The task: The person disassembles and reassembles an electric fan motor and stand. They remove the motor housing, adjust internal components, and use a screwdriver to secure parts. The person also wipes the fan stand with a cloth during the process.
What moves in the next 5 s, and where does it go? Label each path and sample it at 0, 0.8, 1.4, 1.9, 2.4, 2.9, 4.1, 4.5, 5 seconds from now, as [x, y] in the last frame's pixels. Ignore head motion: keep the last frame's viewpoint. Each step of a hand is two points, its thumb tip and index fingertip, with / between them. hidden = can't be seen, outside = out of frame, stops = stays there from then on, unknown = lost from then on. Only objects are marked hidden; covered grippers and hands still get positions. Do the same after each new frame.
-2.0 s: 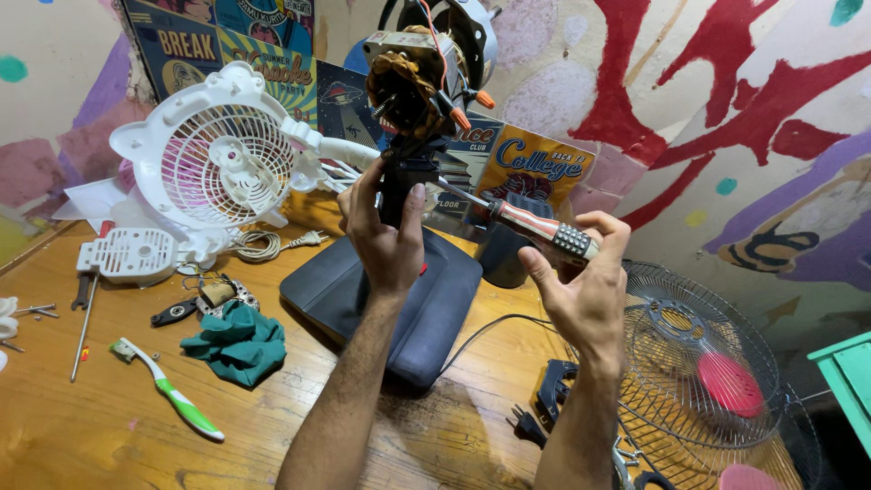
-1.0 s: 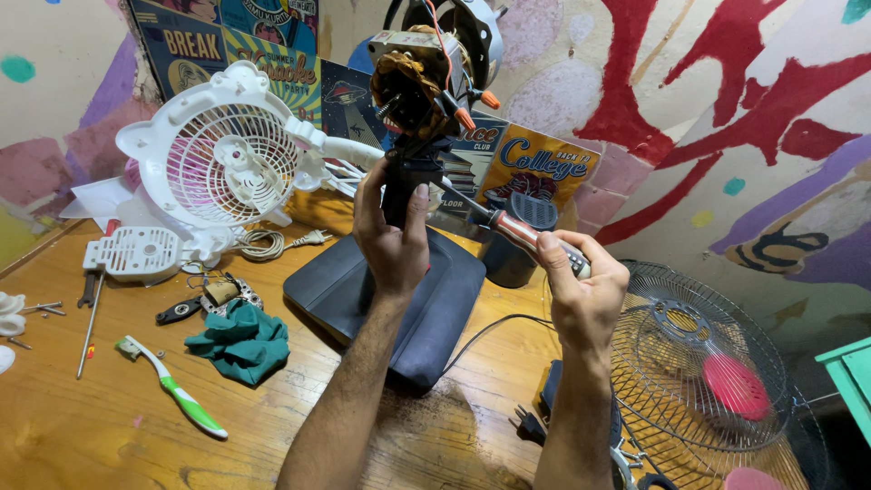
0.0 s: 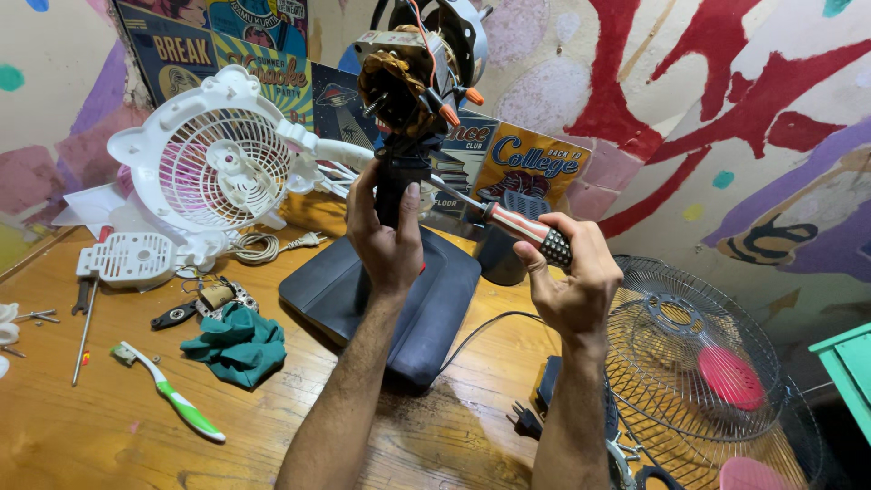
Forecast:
flag-patterned screwdriver: [512, 222] [552, 218] [516, 252] [368, 299] [244, 351] [246, 353] hidden [283, 378] [283, 378]
teal cloth: [237, 344] [237, 344] [237, 344] [237, 344] [241, 359] [230, 353] [286, 339] [398, 251] [432, 181]
left hand: [412, 186]/[382, 163] [416, 188]/[381, 157] [343, 242]/[332, 218] [270, 310]/[265, 289] [225, 395]/[224, 339] [190, 371]/[198, 354] [260, 348]/[263, 329] [353, 283]/[350, 248] [417, 201]/[388, 149]
right hand: [517, 240]/[545, 220] [560, 235]/[586, 212] [529, 263]/[558, 234] [386, 302]/[408, 269] [273, 356]/[286, 322] [271, 364]/[286, 336] [279, 376]/[288, 320] [414, 266]/[414, 241] [430, 185]/[446, 165]

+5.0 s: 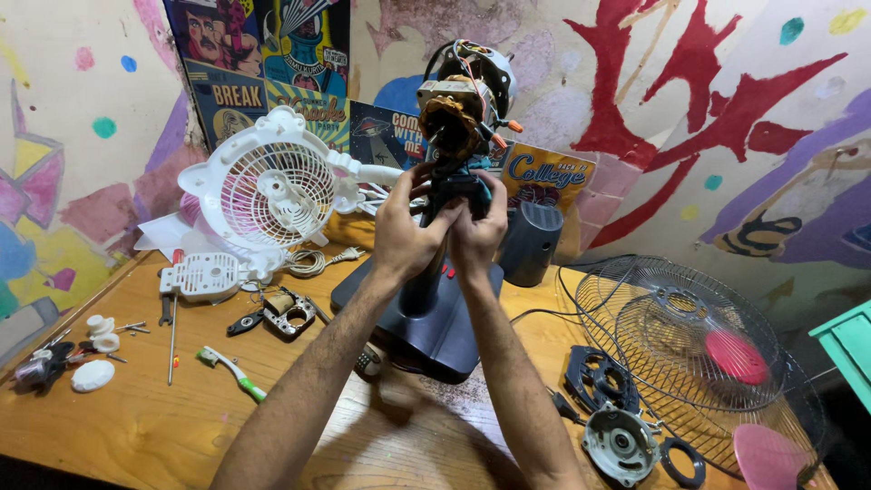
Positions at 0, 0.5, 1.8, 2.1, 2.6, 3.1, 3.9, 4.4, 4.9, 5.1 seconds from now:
teal cloth: [463, 189] [466, 191] [415, 232] [403, 283] [442, 285] [461, 255] [450, 270] [456, 239] [450, 247] [443, 259]
black fan stand with motor: [433, 245] [434, 241] [415, 268] [419, 246] [412, 253] [417, 246] stops
left hand: [459, 204]/[432, 164] [460, 206]/[431, 167] [398, 264]/[395, 245] [378, 270]/[381, 263] [414, 299]/[389, 258] [421, 301]/[389, 259] [420, 295]/[389, 254] stops
right hand: [463, 192]/[475, 175] [463, 200]/[474, 177] [416, 253]/[411, 223] [414, 306]/[395, 284] [452, 304]/[443, 289] [469, 277]/[466, 264] [462, 293]/[458, 286] [462, 260]/[444, 245] [446, 287]/[437, 267] [443, 300]/[429, 274]

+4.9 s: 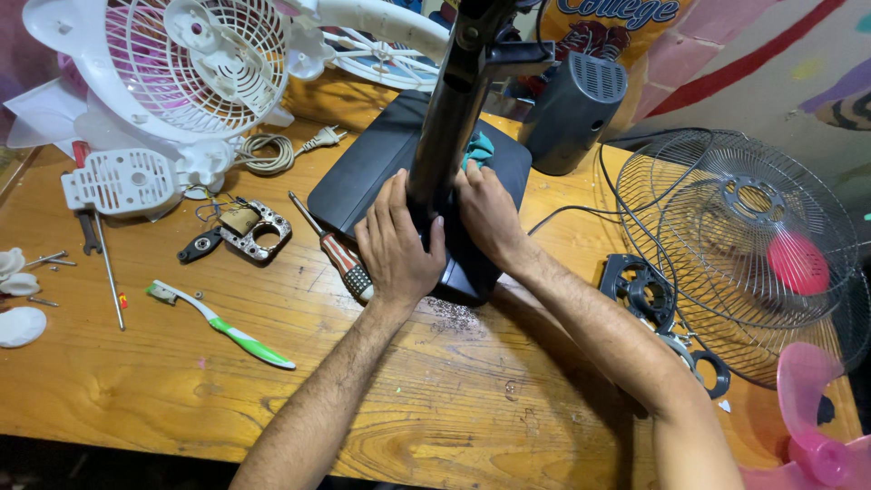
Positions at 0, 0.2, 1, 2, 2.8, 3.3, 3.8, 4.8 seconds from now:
teal cloth: [476, 150] [470, 168] [497, 122] [485, 177] [487, 156] [484, 168] [480, 180] [489, 249]
black fan stand with motor: [437, 147] [439, 150] [445, 143] [443, 153] [445, 150] [446, 146] [444, 146] [471, 170]
left hand: [438, 219]/[398, 172] [439, 218]/[398, 172] [440, 220]/[401, 171] [443, 221]/[404, 171] [442, 222]/[403, 173] [440, 222]/[400, 171] [442, 223]/[401, 171] [479, 224]/[446, 196]
right hand: [467, 198]/[457, 172] [466, 216]/[448, 184] [489, 146]/[485, 139] [494, 216]/[485, 190] [490, 175]/[489, 160] [475, 156]/[461, 147] [479, 207]/[475, 196] [505, 278]/[481, 253]

